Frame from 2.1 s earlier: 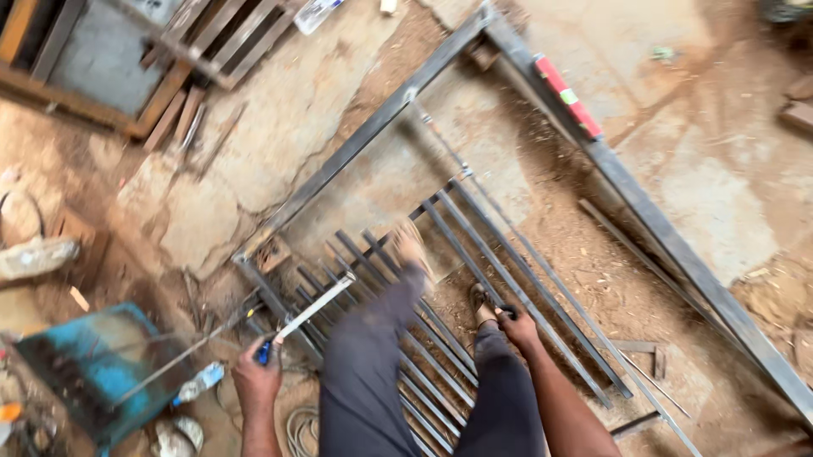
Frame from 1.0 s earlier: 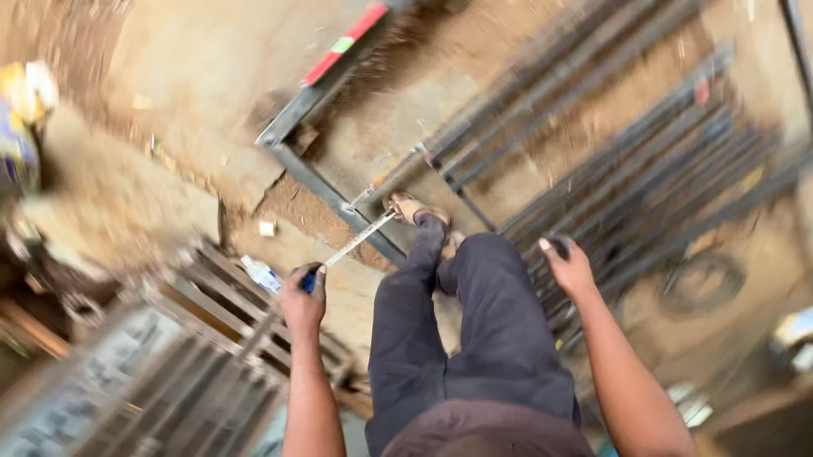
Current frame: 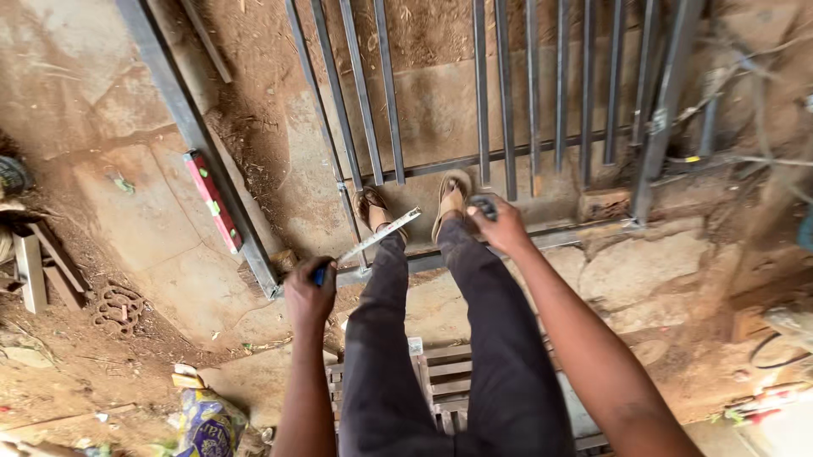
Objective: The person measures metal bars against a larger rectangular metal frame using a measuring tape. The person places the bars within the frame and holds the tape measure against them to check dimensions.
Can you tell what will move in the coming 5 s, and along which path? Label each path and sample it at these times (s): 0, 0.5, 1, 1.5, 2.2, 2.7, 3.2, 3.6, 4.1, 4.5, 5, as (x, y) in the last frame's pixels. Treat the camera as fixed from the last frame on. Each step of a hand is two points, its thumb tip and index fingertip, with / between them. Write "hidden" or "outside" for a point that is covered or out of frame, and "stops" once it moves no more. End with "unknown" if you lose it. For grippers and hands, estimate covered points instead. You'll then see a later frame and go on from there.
blue tape measure: (320, 274) (367, 184) (392, 167) (408, 152) (415, 157) stops
square steel bar: (389, 86) (389, 86) (400, 84) (438, 114) (435, 98) (451, 104) (460, 123) stops
left hand: (331, 264)/(327, 261) (375, 180)/(370, 178) (396, 164)/(396, 158) (411, 148)/(412, 144) (418, 155)/(417, 151) stops
right hand: (471, 207)/(484, 192) (438, 142)/(441, 129) (392, 111)/(397, 107) (434, 108)/(432, 105) (416, 85)/(421, 73) (435, 83)/(443, 67) (440, 114)/(455, 80) (445, 112)/(458, 82) (446, 111)/(462, 76) stops

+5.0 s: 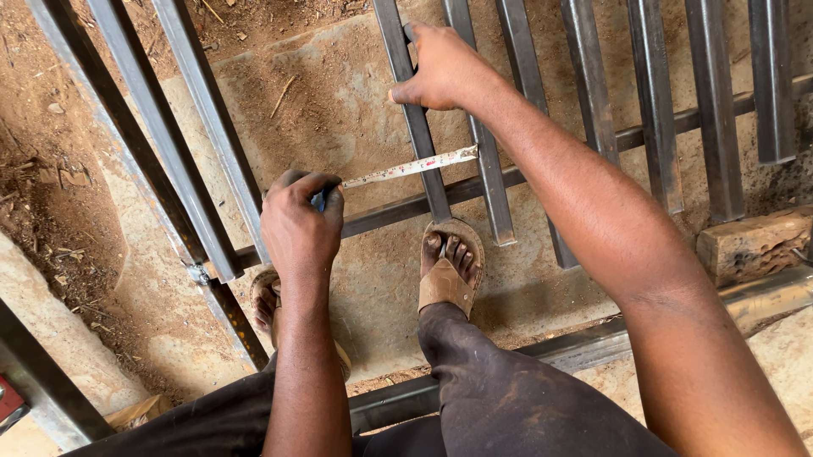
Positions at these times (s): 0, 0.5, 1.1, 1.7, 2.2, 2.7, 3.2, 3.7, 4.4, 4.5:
blue tape measure: (319, 198) (216, 214) (150, 285) (204, 235) (249, 199) (254, 201) (250, 201) stops
square steel bar: (405, 83) (327, 45) stops
square steel bar: (211, 108) (211, 108) outside (313, 17) (326, 71) (332, 84) (340, 88) (337, 86) (329, 92) (330, 92)
left hand: (335, 190)/(334, 180) (241, 203)/(229, 194) (166, 265)/(158, 259) (228, 226)/(219, 216) (262, 194)/(262, 185) stops
right hand: (394, 99)/(419, 22) (328, 69)/outside (219, 75)/(239, 36) (307, 57)/outside (312, 95)/(339, 12) (327, 91)/(343, 13) (335, 88)/(351, 10) (332, 89)/(353, 14) (324, 92)/(350, 12) (322, 93)/(346, 17)

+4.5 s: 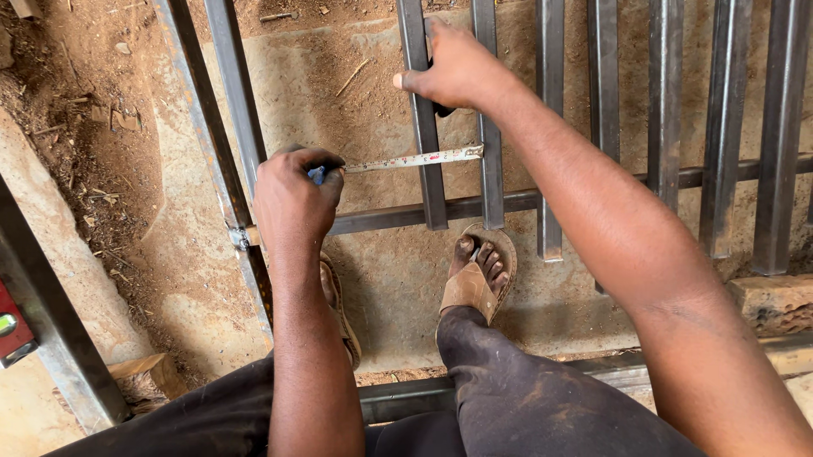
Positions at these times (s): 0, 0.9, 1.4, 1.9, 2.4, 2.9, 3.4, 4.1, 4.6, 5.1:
blue tape measure: (318, 174) (317, 173) (5, 32) (108, 240) (163, 237) (206, 210) (272, 195) stops
square steel bar: (418, 83) (422, 86) outside outside outside outside outside (406, 84) (422, 90) (428, 70)
square steel bar: (241, 95) (241, 95) (241, 95) (230, 39) outside (343, 41) (345, 82) (348, 99) stops
left hand: (335, 172)/(340, 161) (332, 171)/(336, 159) (54, 75)/(49, 60) (144, 238)/(142, 228) (192, 230)/(194, 225) (232, 206)/(231, 197) (284, 191)/(285, 184) stops
right hand: (398, 82)/(437, 12) (402, 85)/(439, 23) (353, 27)/outside (216, 51)/(241, 35) (319, 27)/(324, 17) (322, 33)/(354, 13) (337, 85)/(361, 43) (395, 35)/(414, 15) (400, 37)/(420, 27) (352, 37)/(366, 25)

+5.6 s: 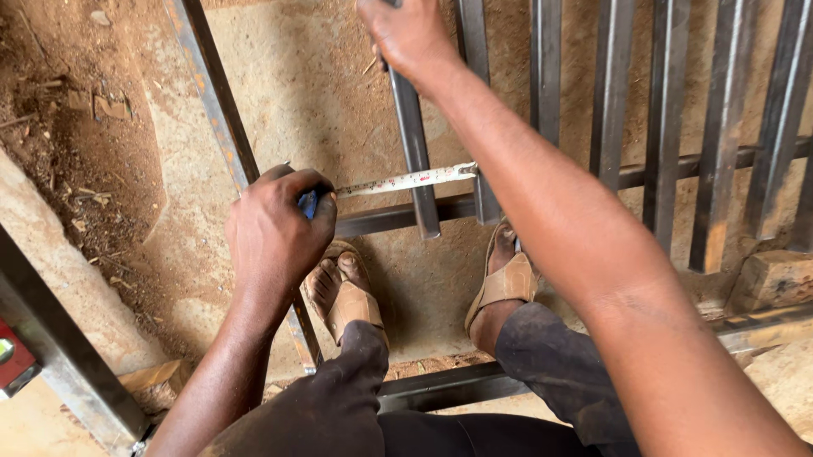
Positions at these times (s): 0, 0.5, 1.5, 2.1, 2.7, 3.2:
blue tape measure: (309, 203) (305, 202) (305, 197) (305, 196) (304, 194) (184, 195)
left hand: (326, 197)/(325, 190) (323, 195)/(322, 189) (323, 193)/(321, 186) (324, 190)/(324, 183) (324, 188)/(323, 181) (214, 183)/(213, 175)
right hand: (361, 1)/(368, 10) (367, 4)/(378, 5) (372, 1)/(382, 24) (376, 9)/(377, 28) (374, 8)/(378, 27) (362, 13)/outside

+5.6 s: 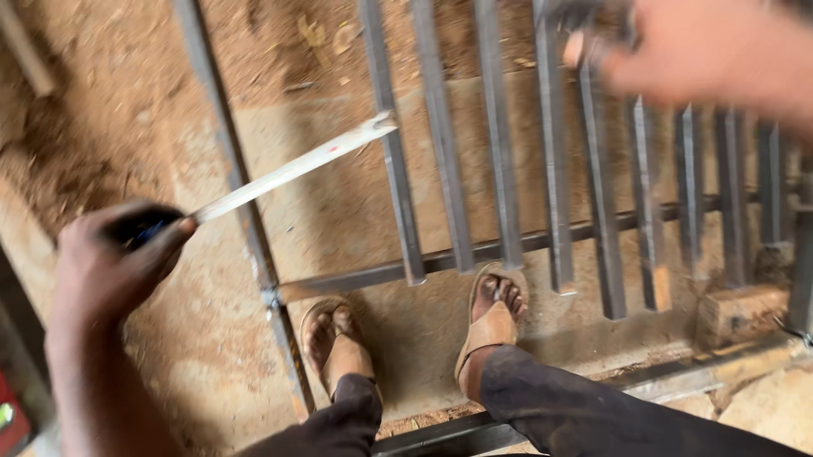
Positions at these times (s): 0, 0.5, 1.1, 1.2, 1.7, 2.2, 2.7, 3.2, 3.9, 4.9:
blue tape measure: (152, 231) (89, 123) (271, 60) (266, 12) outside (741, 131) (794, 131) (781, 132) (777, 131) (785, 176)
square steel bar: (771, 178) (771, 178) (771, 178) (771, 178) (771, 178) (771, 178) outside outside outside outside
left hand: (192, 224)/(183, 219) (133, 139)/(129, 142) (290, 58)/(281, 60) (288, 7)/(278, 6) (607, 0)/outside (757, 130)/(745, 119) (806, 130)/(794, 111) (789, 128)/(788, 100) (786, 126)/(785, 99) (804, 154)/(788, 145)
right hand: (571, 70)/(577, 24) (589, 217)/(593, 185) (711, 290)/(712, 270) (727, 302)/(727, 281) (770, 301)/(786, 288) outside (769, 179)/(793, 176) (768, 178)/(787, 178) (766, 179)/(786, 177) (773, 175)/(790, 177)

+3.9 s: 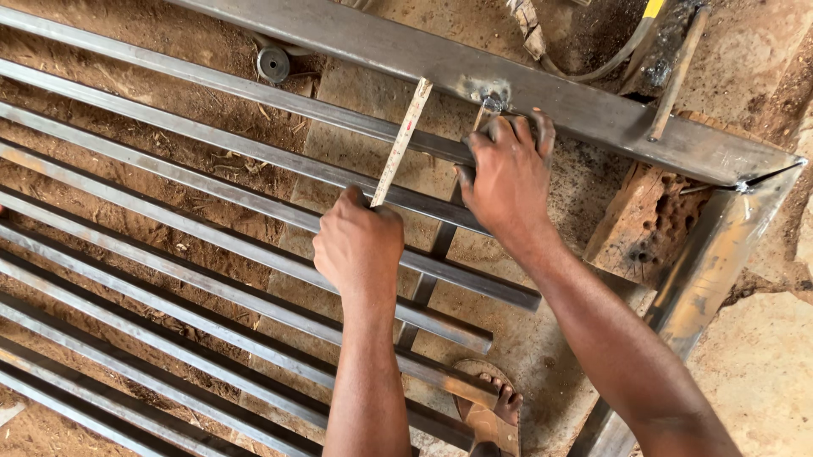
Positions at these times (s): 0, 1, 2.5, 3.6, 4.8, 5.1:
blue tape measure: (372, 213) (416, 244) (420, 244) (375, 299) (409, 244) (413, 243)
square steel bar: (248, 90) (255, 82) (269, 82) (263, 84) (258, 92) (265, 94)
left hand: (362, 219)/(345, 188) (399, 219)/(391, 210) (406, 212)/(397, 200) (371, 268)/(364, 255) (398, 203)/(389, 192) (399, 202)/(389, 193)

